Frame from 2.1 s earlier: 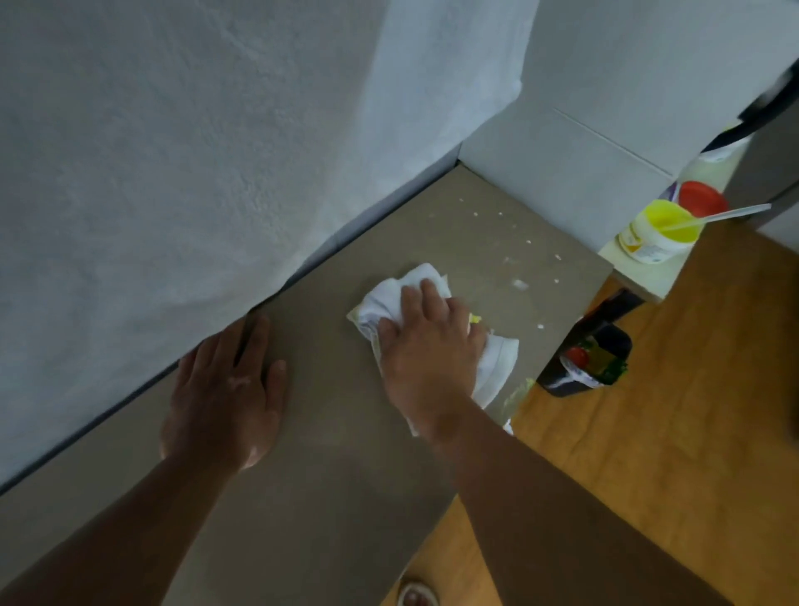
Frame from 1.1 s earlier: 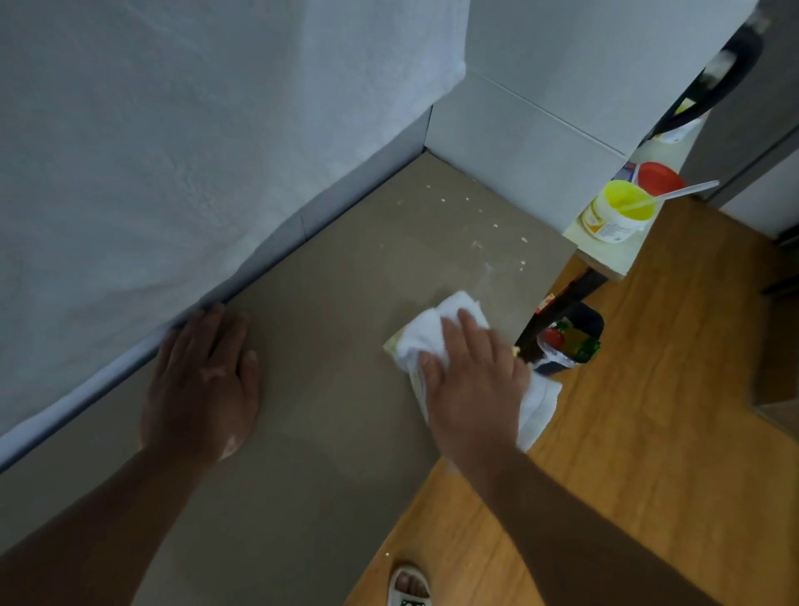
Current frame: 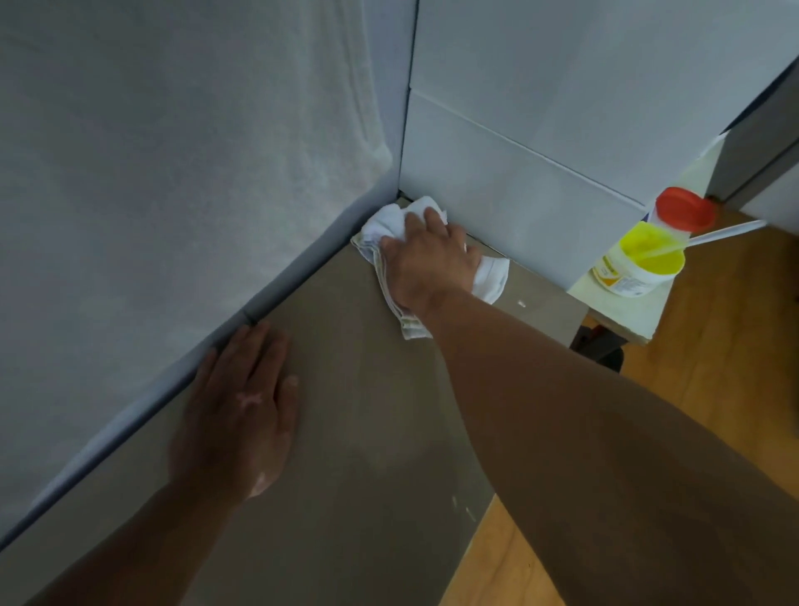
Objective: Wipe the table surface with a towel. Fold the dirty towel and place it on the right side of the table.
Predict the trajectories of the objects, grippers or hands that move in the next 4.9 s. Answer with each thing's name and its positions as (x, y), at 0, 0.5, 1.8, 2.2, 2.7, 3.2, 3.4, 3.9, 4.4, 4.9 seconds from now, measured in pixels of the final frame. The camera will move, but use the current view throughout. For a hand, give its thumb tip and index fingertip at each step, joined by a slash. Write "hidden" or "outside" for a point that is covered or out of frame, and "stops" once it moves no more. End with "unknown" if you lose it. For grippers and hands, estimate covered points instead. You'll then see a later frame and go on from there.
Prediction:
yellow-stained white towel: (424, 260) (542, 340) outside outside hidden hidden hidden outside hidden outside
left hand: (285, 373)/(271, 335) (288, 370)/(271, 331) outside unknown
right hand: (391, 236)/(409, 221) (508, 303)/(532, 284) outside outside unknown

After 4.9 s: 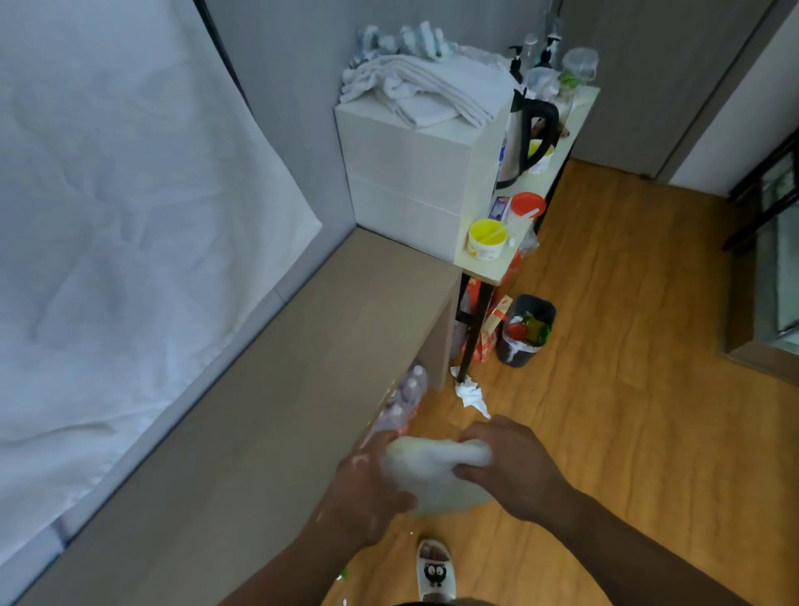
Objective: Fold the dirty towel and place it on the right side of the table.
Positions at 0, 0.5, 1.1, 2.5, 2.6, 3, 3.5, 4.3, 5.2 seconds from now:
yellow-stained white towel: (434, 471) (426, 416) (429, 336) (262, 593) outside outside outside hidden hidden
left hand: (420, 498)/(407, 437) (417, 414)/(401, 420) (424, 364)/(433, 345) outside/(231, 605) outside outside outside unknown
right hand: (454, 472)/(458, 450) (432, 398)/(445, 384) (429, 329)/(427, 309) (254, 597)/(252, 544) outside/(222, 591) outside outside unknown

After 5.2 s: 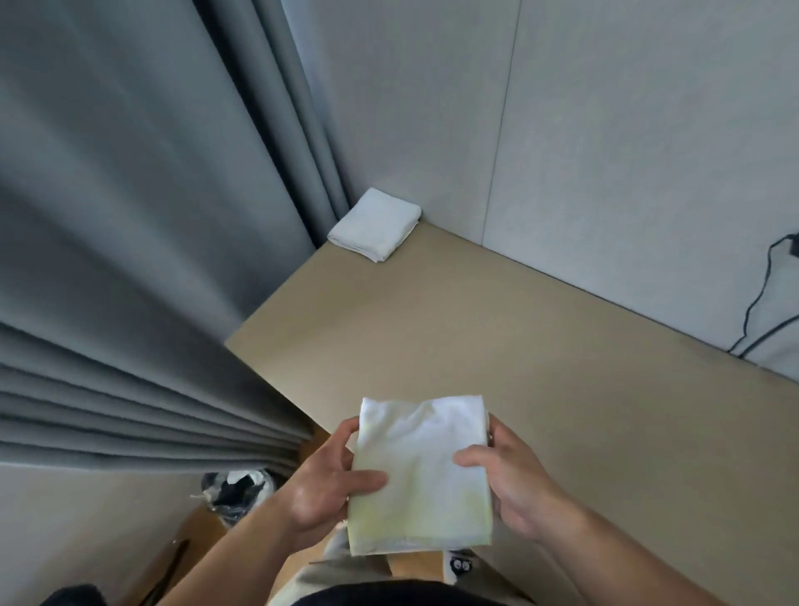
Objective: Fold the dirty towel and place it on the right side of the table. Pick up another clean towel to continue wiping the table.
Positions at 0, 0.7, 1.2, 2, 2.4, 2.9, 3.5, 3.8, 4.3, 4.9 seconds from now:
yellow-stained white towel: (419, 475) (427, 271) (439, 260) stops
clean white folded towel: (375, 225) (375, 225) (375, 225) (375, 225) (369, 235) (318, 327) (337, 377) (368, 352) (401, 319) (308, 369)
left hand: (386, 486)/(379, 432) (398, 265)/(415, 241) (415, 249)/(420, 226) (362, 227)/(368, 216) (361, 238)/(364, 221) (312, 314)/(308, 310) (330, 346)/(336, 340) (350, 332)/(348, 312) (320, 291)/(336, 271) (316, 285)/(330, 270)
right hand: (458, 463)/(450, 427) (442, 271)/(457, 259) (459, 255)/(478, 247) (384, 244)/(391, 233) (362, 239)/(381, 220) (319, 338)/(333, 311) (344, 365)/(370, 356) (388, 351)/(433, 324) (366, 310)/(400, 291) (267, 368)/(299, 339)

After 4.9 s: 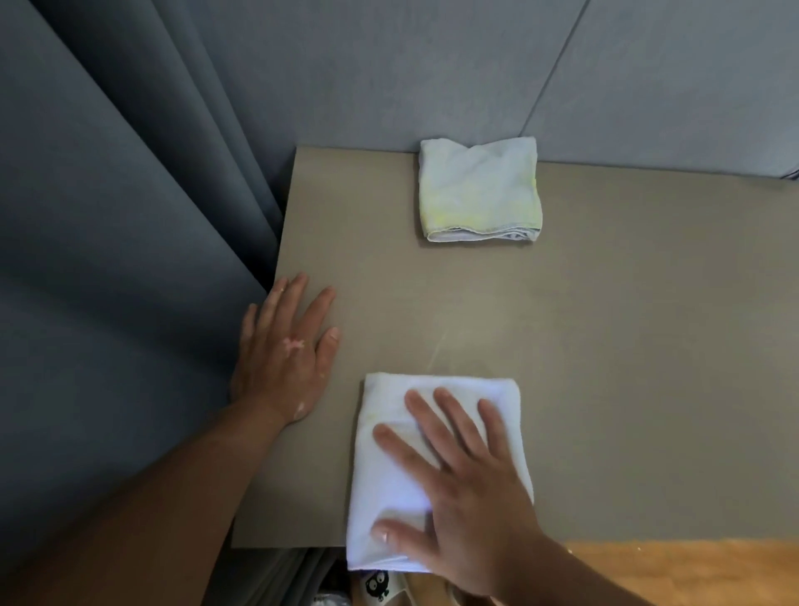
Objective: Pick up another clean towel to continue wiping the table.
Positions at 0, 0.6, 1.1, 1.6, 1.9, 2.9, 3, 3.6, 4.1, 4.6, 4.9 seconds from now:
clean white folded towel: (439, 472) (421, 423) (355, 284) (331, 208) (371, 353) (344, 392) (339, 353) (361, 496) (556, 485) (483, 322) (635, 331)
left hand: (329, 327)/(324, 290) (316, 335)/(318, 298) (293, 383)/(278, 334) (292, 380)/(277, 336) (296, 405)/(271, 358) (237, 490)/(255, 445) (222, 472)/(252, 445) (248, 439)/(230, 410) (368, 416)/(362, 358) (356, 345)/(344, 314) (402, 335)/(387, 304)
right hand: (377, 526)/(382, 435) (363, 465)/(370, 387) (307, 298)/(315, 242) (282, 222)/(293, 174) (323, 381)/(335, 325) (291, 417)/(290, 343) (284, 369)/(297, 304) (301, 542)/(305, 454) (487, 467)/(521, 416) (426, 328)/(446, 265) (581, 312)/(609, 273)

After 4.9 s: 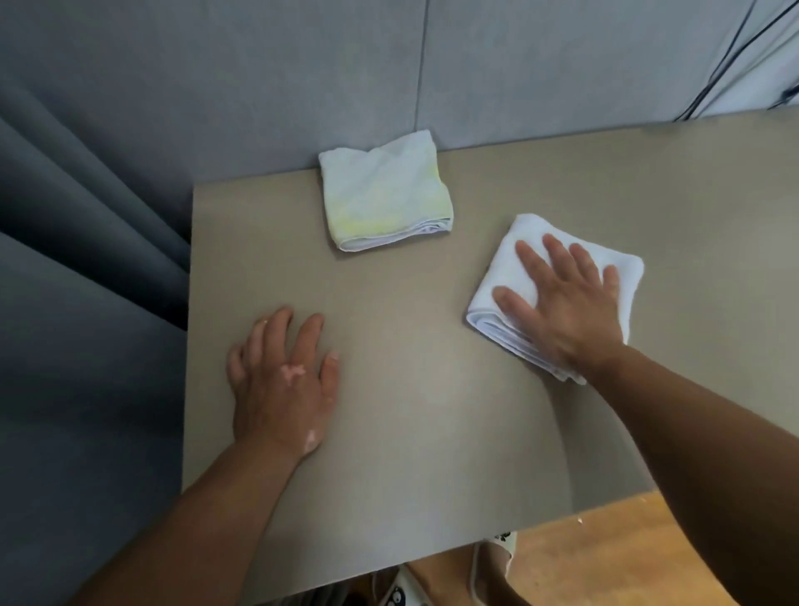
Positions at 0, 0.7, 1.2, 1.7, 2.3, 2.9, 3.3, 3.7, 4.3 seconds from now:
clean white folded towel: (556, 297) (637, 373) (540, 402) (529, 224) (583, 175) (598, 358) (660, 212) (590, 365) (685, 346)
left hand: (329, 354)/(313, 324) (412, 328)/(395, 293) (427, 304)/(411, 272) (456, 273)/(448, 253) (458, 280)/(445, 253) (466, 288)/(447, 253) (477, 294)/(445, 255) (479, 290)/(450, 248) (481, 289)/(450, 248)
right hand: (501, 290)/(525, 246) (580, 365)/(601, 316) (475, 413)/(494, 352) (484, 229)/(482, 188) (540, 173)/(542, 143) (542, 384)/(542, 323) (610, 192)/(636, 171) (529, 378)/(544, 321) (627, 314)/(665, 285)

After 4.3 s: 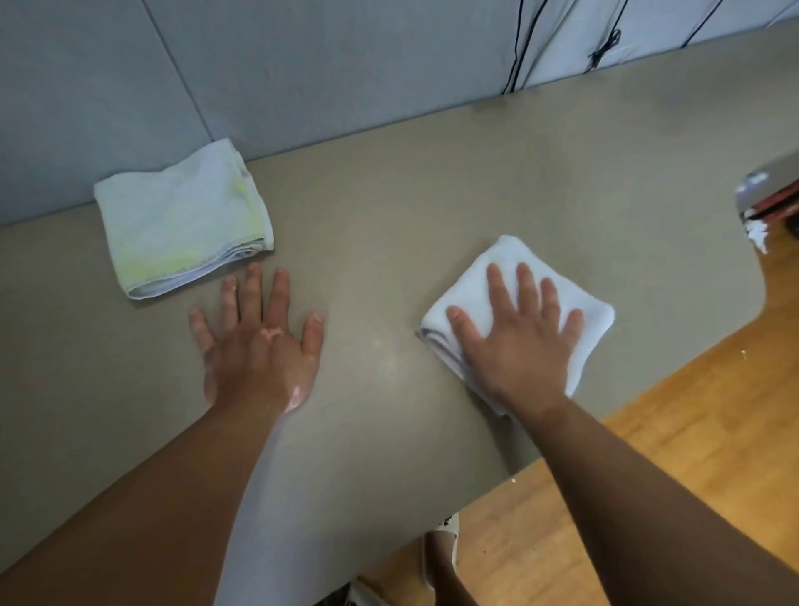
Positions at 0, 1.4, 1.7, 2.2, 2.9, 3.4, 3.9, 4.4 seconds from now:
clean white folded towel: (517, 327) (492, 362) (539, 207) (512, 222) (501, 146) (422, 173) (549, 127) (519, 202)
left hand: (310, 310)/(275, 269) (393, 240)/(367, 210) (363, 201)/(328, 177) (364, 198)/(326, 173) (365, 197)/(327, 171) (352, 196)/(326, 175) (356, 197)/(325, 173) (374, 186)/(352, 184)
right hand: (459, 307)/(497, 268) (436, 384)/(440, 320) (494, 203)/(504, 165) (463, 220)/(479, 186) (458, 131)/(476, 108) (377, 193)/(361, 141) (503, 118)/(510, 92) (472, 212)/(470, 166)

